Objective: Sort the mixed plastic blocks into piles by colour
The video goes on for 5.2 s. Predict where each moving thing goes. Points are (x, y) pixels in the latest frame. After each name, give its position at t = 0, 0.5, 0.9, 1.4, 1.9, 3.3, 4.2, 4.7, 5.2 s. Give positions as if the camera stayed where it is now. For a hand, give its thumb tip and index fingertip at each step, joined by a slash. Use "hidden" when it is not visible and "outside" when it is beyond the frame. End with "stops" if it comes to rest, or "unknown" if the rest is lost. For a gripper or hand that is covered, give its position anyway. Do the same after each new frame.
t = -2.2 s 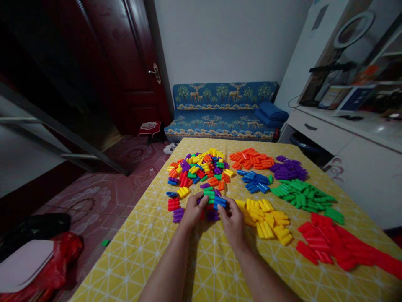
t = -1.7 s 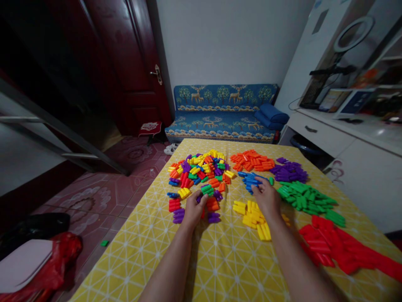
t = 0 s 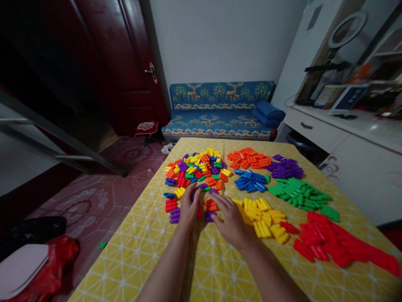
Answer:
orange plastic block: (212, 205) (217, 196) (212, 197) (221, 196) (238, 180) hidden hidden hidden hidden
yellow plastic block: (226, 172) (226, 172) (226, 172) (226, 172) (226, 172) hidden (241, 191) hidden hidden
left hand: (199, 190)/(198, 183) (208, 199)/(210, 193) (209, 202)/(211, 193) (207, 197)/(209, 197) (207, 198)/(210, 197) (202, 197)/(205, 187) (205, 198)/(208, 195) (212, 205)/(213, 196) (204, 196)/(209, 190)
right hand: (218, 212)/(212, 196) (216, 197)/(214, 191) (214, 199)/(211, 194) (225, 197)/(227, 193) (239, 179)/(242, 176) unknown

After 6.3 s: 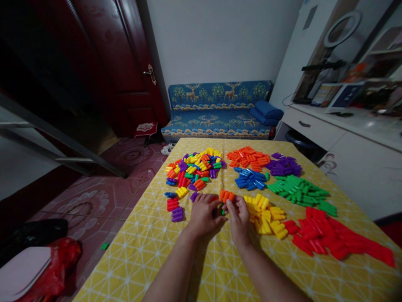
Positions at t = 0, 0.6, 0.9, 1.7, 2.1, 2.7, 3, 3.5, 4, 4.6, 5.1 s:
orange plastic block: (227, 196) (225, 199) (232, 184) hidden hidden hidden hidden hidden hidden hidden hidden
small green plastic block: (223, 211) (222, 204) (221, 201) (218, 204) (216, 205) (214, 207) (218, 210) (287, 189) hidden hidden hidden
purple plastic block: (194, 196) (194, 196) (194, 196) (194, 196) (194, 196) (194, 196) (194, 196) (194, 196) (194, 196) (201, 201) (220, 197)
left hand: (225, 219)/(224, 206) (214, 205)/(218, 198) (222, 210)/(226, 206) (213, 201)/(217, 199) (210, 201)/(216, 196) (209, 204)/(215, 196) (210, 206)/(217, 199) (209, 206)/(215, 197) (203, 199)/(207, 193) (194, 195)/(199, 191) (216, 200)/(213, 194)
right hand: (229, 200)/(229, 199) (229, 201)/(231, 196) (233, 182)/(235, 181) (217, 205)/(216, 200) (216, 207)/(215, 203) (218, 207)/(215, 208) (223, 204)/(222, 219) (285, 189)/(286, 184) (269, 191)/(267, 183) (221, 206)/(215, 205) (219, 204)/(219, 195)

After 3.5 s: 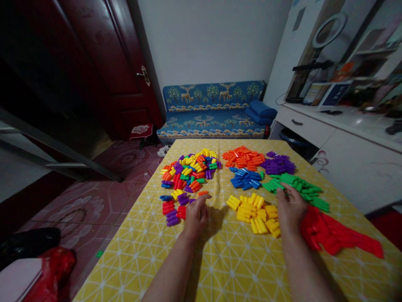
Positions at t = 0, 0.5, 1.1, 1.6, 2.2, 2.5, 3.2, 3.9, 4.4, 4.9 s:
purple plastic block: (183, 199) (183, 199) (194, 204) (212, 199) (250, 173) (273, 157) hidden hidden hidden hidden
purple plastic block: hidden hidden hidden hidden hidden hidden (202, 216) (212, 205) (238, 189) (271, 163)
purple plastic block: hidden hidden hidden hidden hidden hidden (196, 215) (196, 215) (197, 209) (197, 204)
blue plastic block: (166, 198) (166, 198) (166, 198) (166, 198) (166, 198) (166, 198) (184, 201) (203, 205) (205, 200) (206, 199)
left hand: (205, 208)/(211, 198) (198, 201)/(203, 194) (190, 197)/(194, 192) (211, 201)/(209, 196) (210, 203)/(212, 203) (210, 202)/(213, 204) (182, 199)/(182, 191) (201, 200)/(201, 201) (200, 207)/(205, 199) (202, 203)/(203, 197)
right hand: (279, 187)/(280, 182) (264, 190)/(262, 182) (217, 207)/(211, 206) (215, 205)/(214, 196) (253, 175)/(255, 169) (269, 159)/(274, 152) (203, 224)/(197, 203) (213, 209)/(212, 201) (237, 192)/(238, 187) (265, 166)/(272, 158)

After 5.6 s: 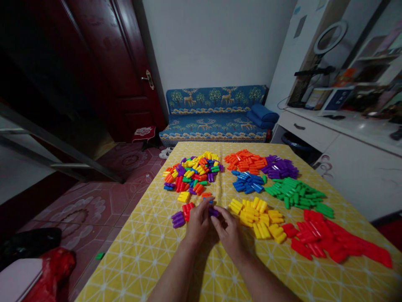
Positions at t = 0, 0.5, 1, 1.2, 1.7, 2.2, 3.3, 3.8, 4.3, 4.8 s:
purple plastic block: (214, 213) (272, 179) hidden hidden hidden hidden hidden hidden hidden hidden
blue plastic block: (211, 203) (207, 199) (208, 201) (210, 202) (217, 207) (233, 195) hidden hidden hidden hidden
red plastic block: (189, 208) (189, 208) (189, 208) (189, 208) (189, 208) (189, 208) (219, 212) (276, 207) (341, 231) hidden
left hand: (207, 207)/(214, 198) (213, 210)/(217, 197) (212, 210)/(217, 201) (208, 210)/(210, 196) (214, 214)/(218, 201) (212, 210)/(215, 204) (216, 209)/(216, 206) (217, 212)/(221, 210) (190, 199)/(192, 196) (184, 228)/(183, 207)
right hand: (215, 217)/(212, 207) (271, 182)/(274, 178) unknown

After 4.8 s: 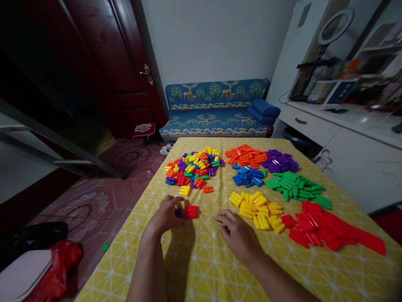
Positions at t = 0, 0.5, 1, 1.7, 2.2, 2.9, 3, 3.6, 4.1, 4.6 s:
red plastic block: (191, 211) (208, 209) (231, 206) (313, 218) hidden hidden hidden hidden hidden hidden
purple plastic block: (179, 213) (187, 207) (193, 202) (206, 199) (217, 197) (268, 164) (280, 158) hidden hidden hidden
orange plastic block: (208, 190) (208, 190) (208, 190) (208, 190) (208, 190) (208, 190) (208, 190) (211, 187) (217, 200) (216, 201)
left hand: (185, 220)/(185, 200) (204, 198)/(208, 187) (224, 207)/(227, 197) (207, 199)/(209, 197) (219, 203)/(220, 196) (213, 200)/(217, 197) (213, 199)/(217, 197) (209, 190)/(210, 182) (215, 194)/(220, 194) (221, 208)/(223, 193)
right hand: (222, 226)/(214, 222) (223, 218)/(219, 208) (228, 212)/(226, 202) (317, 217)/(310, 208) (240, 222)/(237, 206) (264, 166)/(268, 161) (272, 160)/(281, 153) (222, 206)/(215, 196) (225, 202)/(223, 187) (229, 203)/(227, 191)

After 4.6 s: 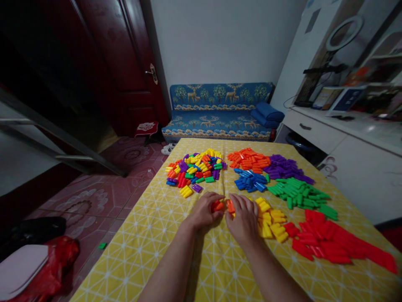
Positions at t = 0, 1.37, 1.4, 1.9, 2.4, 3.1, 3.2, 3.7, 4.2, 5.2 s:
orange plastic block: (218, 206) (217, 192) (219, 193) (215, 202) (219, 197) hidden hidden hidden hidden hidden
purple plastic block: (197, 188) (197, 188) (197, 188) (201, 187) (206, 186) (218, 194) (216, 198) (213, 200) (213, 200) (230, 190)
blue plastic block: (171, 184) (171, 184) (171, 184) (171, 184) (171, 184) (171, 184) (171, 184) (182, 186) (186, 182) (211, 189)
left hand: (223, 213)/(225, 197) (216, 194)/(217, 192) (217, 194)/(217, 194) (201, 193)/(204, 185) (205, 189)/(207, 193) (208, 191)/(208, 188) (191, 184)/(188, 177) (188, 186)/(186, 179) (189, 181)/(182, 175) (208, 190)/(210, 188)
right hand: (231, 208)/(229, 196) (217, 198)/(219, 187) (217, 198)/(219, 188) (218, 207)/(214, 196) (221, 199)/(218, 193) (219, 198)/(218, 192) (219, 200)/(217, 195) (217, 204)/(214, 199) (216, 204)/(214, 200) (231, 192)/(231, 188)

